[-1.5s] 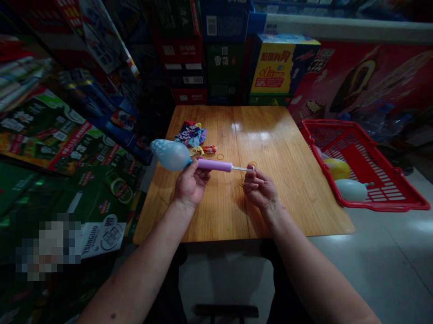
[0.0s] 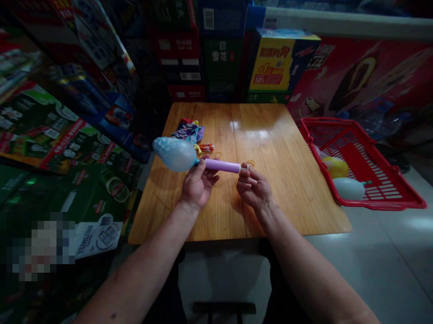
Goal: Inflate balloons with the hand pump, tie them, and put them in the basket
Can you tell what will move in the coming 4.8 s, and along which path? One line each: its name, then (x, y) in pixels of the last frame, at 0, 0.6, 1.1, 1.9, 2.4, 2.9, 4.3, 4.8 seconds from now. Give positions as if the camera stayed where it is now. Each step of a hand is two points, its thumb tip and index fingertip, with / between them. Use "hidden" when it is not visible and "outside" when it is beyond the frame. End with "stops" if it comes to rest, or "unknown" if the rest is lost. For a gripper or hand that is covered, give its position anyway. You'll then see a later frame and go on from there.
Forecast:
light blue patterned balloon: (176, 154) (174, 155) (166, 154) (172, 158) (171, 156) (158, 151) (174, 153) (172, 160)
purple hand pump: (221, 166) (220, 168) (212, 164) (219, 168) (216, 167) (204, 160) (220, 168) (220, 170)
left hand: (204, 160)/(209, 155) (202, 161)/(207, 157) (194, 158)/(198, 154) (202, 163)/(206, 160) (197, 160)/(201, 157) (190, 157)/(194, 155) (203, 163)/(208, 159) (201, 164)/(205, 160)

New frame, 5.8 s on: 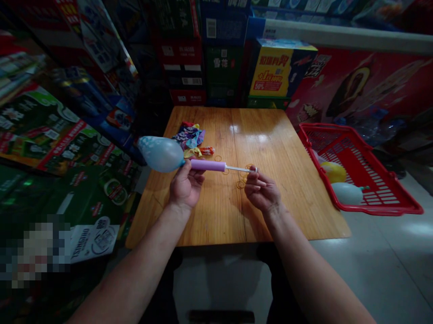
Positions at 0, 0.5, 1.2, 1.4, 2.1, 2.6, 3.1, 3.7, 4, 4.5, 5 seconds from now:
light blue patterned balloon: (161, 154) (156, 157) (173, 165) (175, 160) (171, 155) (175, 157) (169, 161) (175, 158) (159, 158) (177, 158) (175, 156)
purple hand pump: (207, 166) (205, 166) (219, 175) (218, 173) (216, 169) (220, 173) (218, 172) (221, 173) (208, 167) (220, 173) (223, 173)
left hand: (193, 162)/(197, 159) (190, 162)/(195, 159) (200, 168)/(205, 164) (203, 168)/(206, 165) (195, 162)/(199, 159) (201, 167)/(205, 163) (203, 167)/(207, 163) (206, 170)/(209, 165) (193, 162)/(197, 160) (200, 166)/(205, 163) (205, 168)/(208, 164)
right hand: (252, 172)/(254, 169) (253, 173)/(255, 170) (245, 176)/(245, 174) (243, 176)/(242, 174) (249, 173)/(249, 171) (247, 175)/(247, 173) (240, 175)/(241, 173) (243, 174)/(243, 173) (253, 173)/(254, 171) (250, 174)/(249, 173) (246, 174)/(246, 173)

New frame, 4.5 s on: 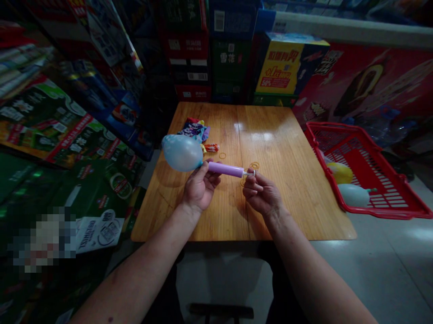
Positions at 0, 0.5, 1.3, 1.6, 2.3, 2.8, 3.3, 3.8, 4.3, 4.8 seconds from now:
light blue patterned balloon: (183, 153) (181, 150) (162, 153) (181, 155) (179, 150) (174, 153) (172, 142) (163, 151) (180, 147) (176, 147)
purple hand pump: (225, 169) (228, 169) (212, 161) (228, 169) (223, 172) (224, 169) (217, 165) (213, 163) (226, 171) (223, 171)
right hand: (255, 172)/(255, 170) (251, 171)/(252, 170) (256, 171)/(257, 169) (251, 171)/(252, 170) (249, 173)/(250, 171) (250, 173)/(251, 171) (252, 172)/(254, 170) (256, 172)/(258, 169) (252, 173)/(253, 172) (247, 176)/(246, 175)

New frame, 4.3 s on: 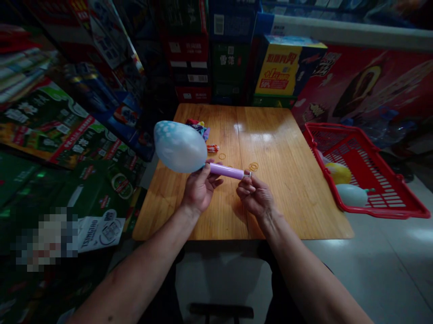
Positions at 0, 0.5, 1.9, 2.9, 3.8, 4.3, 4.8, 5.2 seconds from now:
light blue patterned balloon: (181, 147) (177, 147) (172, 200) outside outside (175, 308) (179, 288) (185, 297)
left hand: (207, 163)/(210, 159) (205, 163)/(209, 160) (206, 209)/(211, 206) unknown
right hand: (251, 173)/(252, 171) (246, 175)/(245, 174) (202, 222)/(198, 210) outside outside (224, 166)/(225, 168) (217, 162)/(219, 161) (208, 192)/(214, 201)

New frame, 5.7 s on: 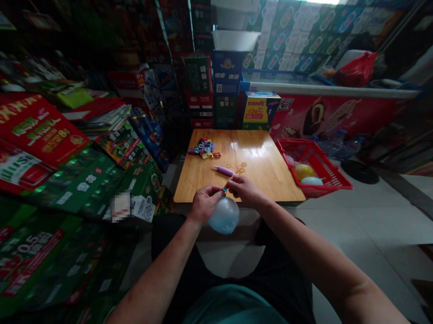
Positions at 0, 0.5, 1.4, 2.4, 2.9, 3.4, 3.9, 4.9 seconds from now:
light blue patterned balloon: (224, 215) (222, 210) (218, 217) (215, 211) (214, 212) (218, 218) (215, 218) (266, 182)
left hand: (226, 191)/(225, 192) (222, 190)/(216, 183) (222, 195)/(222, 191) (221, 193)/(220, 191) (219, 194)/(221, 193) (216, 195)/(221, 190) (218, 191)/(216, 191) (270, 176)/(263, 174)
right hand: (226, 183)/(229, 187) (221, 192)/(226, 195) (219, 190)/(223, 196) (220, 189)/(222, 191) (219, 188)/(222, 191) (216, 188)/(217, 194) (226, 191)/(228, 196) (293, 180)/(293, 181)

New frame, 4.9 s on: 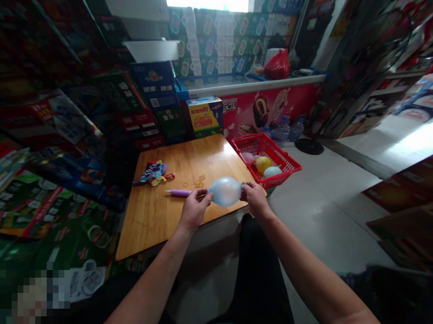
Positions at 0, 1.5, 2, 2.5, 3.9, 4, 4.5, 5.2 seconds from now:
light blue patterned balloon: (225, 192) (260, 174) (260, 174) (260, 174) hidden hidden hidden hidden
pale yellow uninflated balloon: (158, 181) (158, 181) (158, 181) (158, 181) (157, 182) (158, 182) (155, 189) (168, 190)
left hand: (213, 193)/(209, 191) (229, 218)/(229, 209) (142, 271)/(145, 259) (140, 276)/(146, 277) (158, 196)/(159, 199) (155, 195)/(156, 198) (146, 188)/(150, 190) (141, 190)/(143, 192)
right hand: (241, 187)/(242, 187) (251, 205)/(250, 203) (236, 228)/(233, 228) (230, 230)/(229, 231) (158, 183)/(162, 183) (157, 182)/(161, 181) (154, 192)/(154, 193) (185, 184)/(186, 186)

